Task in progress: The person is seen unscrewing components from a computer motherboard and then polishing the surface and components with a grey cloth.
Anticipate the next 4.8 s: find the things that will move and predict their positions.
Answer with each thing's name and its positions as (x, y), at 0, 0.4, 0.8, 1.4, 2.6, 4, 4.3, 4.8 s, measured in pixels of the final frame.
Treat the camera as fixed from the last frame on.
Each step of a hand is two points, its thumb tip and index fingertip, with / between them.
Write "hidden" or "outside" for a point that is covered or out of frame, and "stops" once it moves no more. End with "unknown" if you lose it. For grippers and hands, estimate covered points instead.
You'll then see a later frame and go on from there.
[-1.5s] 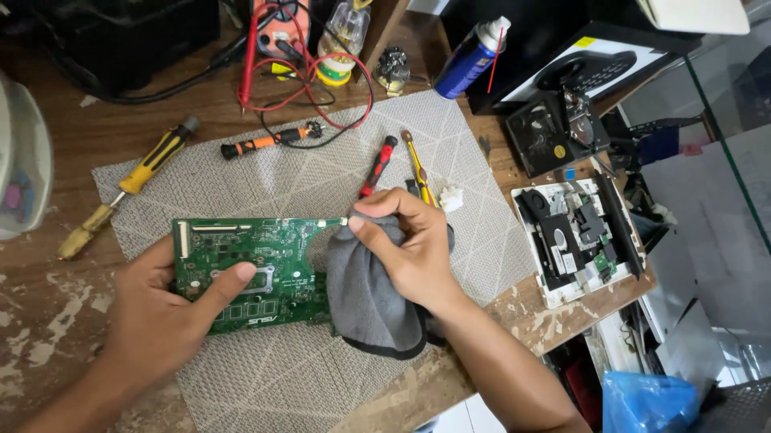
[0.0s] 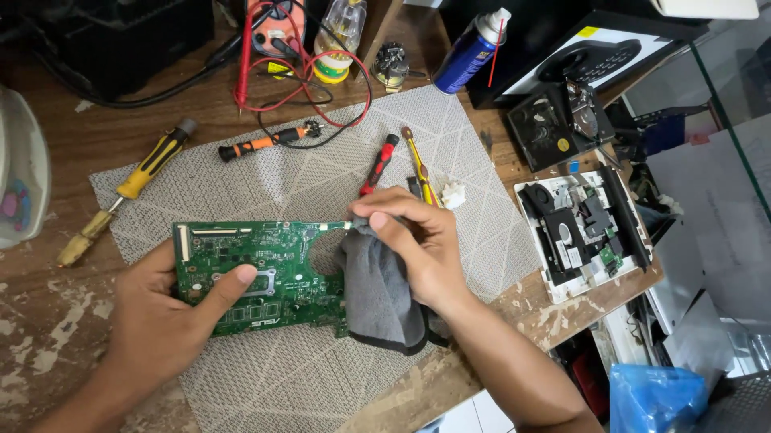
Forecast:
grey cloth with black trim: (385, 291) (386, 289) (384, 289) (388, 283) (397, 277) (390, 282) stops
right hand: (370, 218)/(356, 210) (354, 228)/(359, 216) (352, 225)/(360, 220) (360, 221)/(382, 215) (391, 218)/(387, 204) (357, 233)/(369, 227) (355, 227)/(359, 214) (360, 224)/(369, 226)

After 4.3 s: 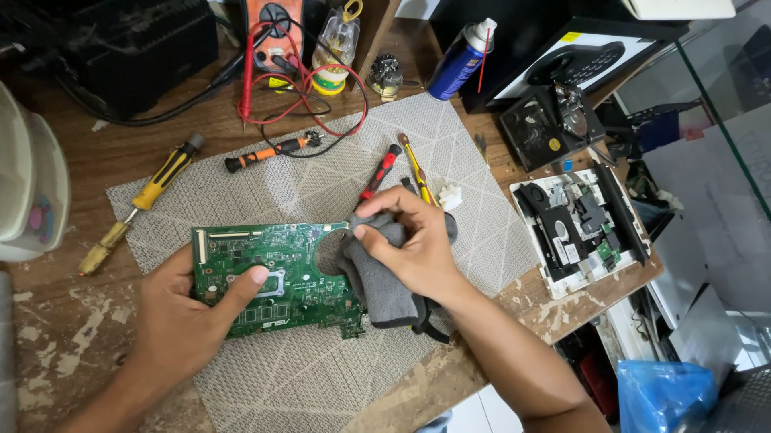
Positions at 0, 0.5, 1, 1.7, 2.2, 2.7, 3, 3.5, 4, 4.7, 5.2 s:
green laptop motherboard: (275, 277) (279, 277) (281, 277) (271, 275) (275, 280) (281, 280) (280, 280) (283, 277) (273, 270) (277, 280) (261, 262)
grey cloth with black trim: (390, 278) (389, 280) (394, 278) (396, 261) (393, 263) (392, 273) (391, 276) (393, 266) (393, 260) (404, 290) (408, 291)
left hand: (261, 274)/(252, 247) (263, 274)/(255, 242) (265, 274)/(260, 244) (252, 267)/(246, 241) (249, 275)/(249, 248) (253, 270)/(261, 246) (251, 270)/(258, 250) (252, 269)/(257, 250) (230, 252)/(236, 264) (206, 245)/(229, 262) (182, 245)/(215, 249)
right hand: (357, 229)/(361, 216) (361, 226)/(370, 227) (375, 226)/(384, 226) (400, 203)/(407, 187) (388, 219)/(382, 201) (380, 238)/(358, 218) (355, 241)/(362, 238) (371, 218)/(370, 203) (378, 226)/(380, 197) (364, 282)/(350, 258) (373, 262)/(369, 248)

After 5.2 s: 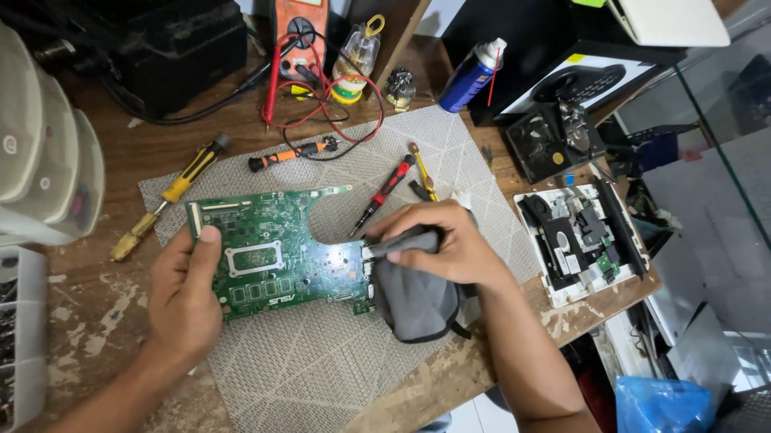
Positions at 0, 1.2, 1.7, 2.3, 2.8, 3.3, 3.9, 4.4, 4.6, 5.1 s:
green laptop motherboard: (281, 255) (269, 245) (274, 247) (256, 236) (264, 243) (266, 243) stops
left hand: (210, 234)/(238, 241) (191, 230)/(217, 239) (207, 237)/(218, 270) (171, 224)/(205, 216) (189, 231)/(210, 252) (185, 228)/(206, 256) (190, 229)/(200, 268) (191, 228)/(218, 218) (196, 230)/(216, 252) (198, 229)/(218, 232)
right hand: (387, 258)/(383, 245) (369, 260)/(375, 251) (362, 249)/(373, 232) (388, 253)/(385, 243) (363, 264)/(388, 236) (386, 275)/(384, 259) (364, 253)/(376, 250) (362, 267)/(363, 253) (362, 279)/(362, 263) (373, 251)/(370, 244)

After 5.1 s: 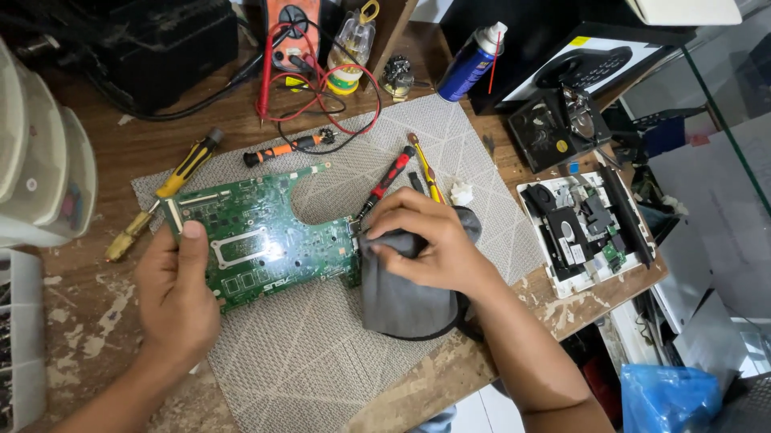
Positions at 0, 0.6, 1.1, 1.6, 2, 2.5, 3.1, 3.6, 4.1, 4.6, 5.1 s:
green laptop motherboard: (266, 242) (268, 240) (270, 241) (273, 247) (271, 244) (268, 243) (265, 242) (258, 243) (242, 230) (244, 232) (238, 227)
grey cloth with black trim: (411, 283) (408, 283) (411, 283) (409, 285) (411, 284) (403, 284) (399, 287) (397, 284) (398, 283) (415, 280) (458, 304)
left hand: (191, 228)/(212, 230) (197, 231)/(220, 249) (196, 232)/(213, 259) (205, 239)/(231, 218) (199, 234)/(216, 252) (196, 231)/(222, 260) (194, 229)/(219, 262) (208, 227)/(222, 250) (224, 228)/(212, 221) (214, 222)/(208, 228) (197, 216)/(191, 222)
right hand: (370, 247)/(367, 240) (361, 247)/(349, 213) (381, 238)/(375, 224) (360, 235)/(362, 223) (375, 230)/(372, 216) (358, 235)/(356, 213) (361, 238)/(353, 207) (368, 234)/(371, 202) (371, 251)/(371, 237) (426, 237)/(432, 223) (497, 263)/(495, 239)

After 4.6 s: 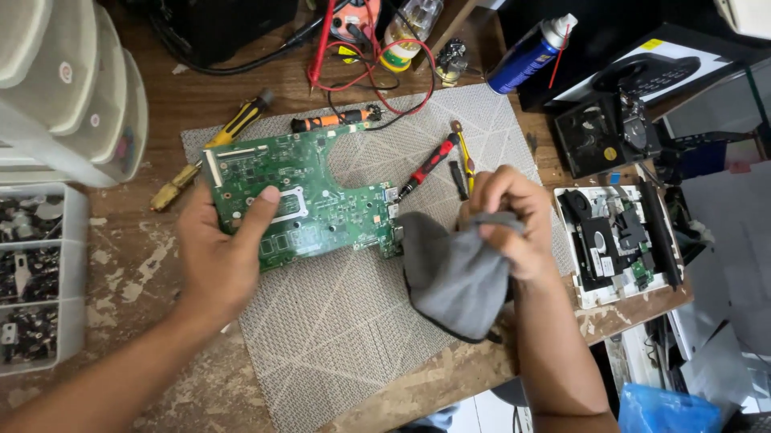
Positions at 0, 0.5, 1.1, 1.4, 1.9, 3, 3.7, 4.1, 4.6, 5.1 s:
green laptop motherboard: (301, 200) (293, 194) (299, 189) (307, 191) (327, 202) (335, 208) (332, 205) (331, 204) (316, 181) (317, 183)
grey cloth with black trim: (459, 272) (505, 301) (433, 274) (430, 266) (439, 252) (427, 281) (426, 280) (427, 280) (426, 281) (417, 281)
left hand: (274, 186)/(266, 191) (256, 177)/(249, 183) (299, 209)/(250, 175) (310, 217)/(274, 179) (331, 280)/(297, 248) (340, 264)/(338, 235) (338, 261)/(332, 227) (338, 261)/(332, 230) (328, 248)/(316, 214) (327, 246)/(318, 209)
right hand: (477, 229)/(485, 216) (553, 265)/(553, 240) (417, 202)/(431, 201) (433, 189)/(450, 194) (450, 173)/(463, 178) (382, 232)/(378, 224) (377, 239)/(373, 233) (375, 245)/(372, 235) (379, 247)/(382, 236) (365, 251)/(360, 241)

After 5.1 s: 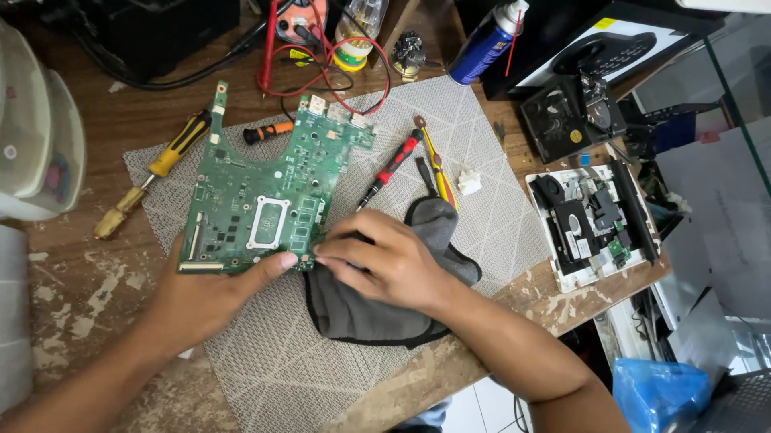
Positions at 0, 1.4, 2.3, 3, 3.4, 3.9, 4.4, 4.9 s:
green laptop motherboard: (272, 195) (259, 187) (288, 214) (265, 205) (257, 203) (261, 201) (264, 205) (252, 189)
left hand: (288, 259)/(278, 221) (280, 256)/(241, 223) (296, 273)/(288, 245) (271, 254)/(255, 234) (277, 245)/(253, 216) (262, 242)/(249, 203) (246, 231)/(252, 196) (228, 220)/(231, 203)
right hand: (324, 261)/(318, 252) (335, 254)/(335, 235) (336, 246)/(346, 239) (358, 238)/(366, 228) (350, 241)/(358, 233) (341, 242)/(337, 235) (333, 259)/(328, 252) (330, 263)/(325, 257)

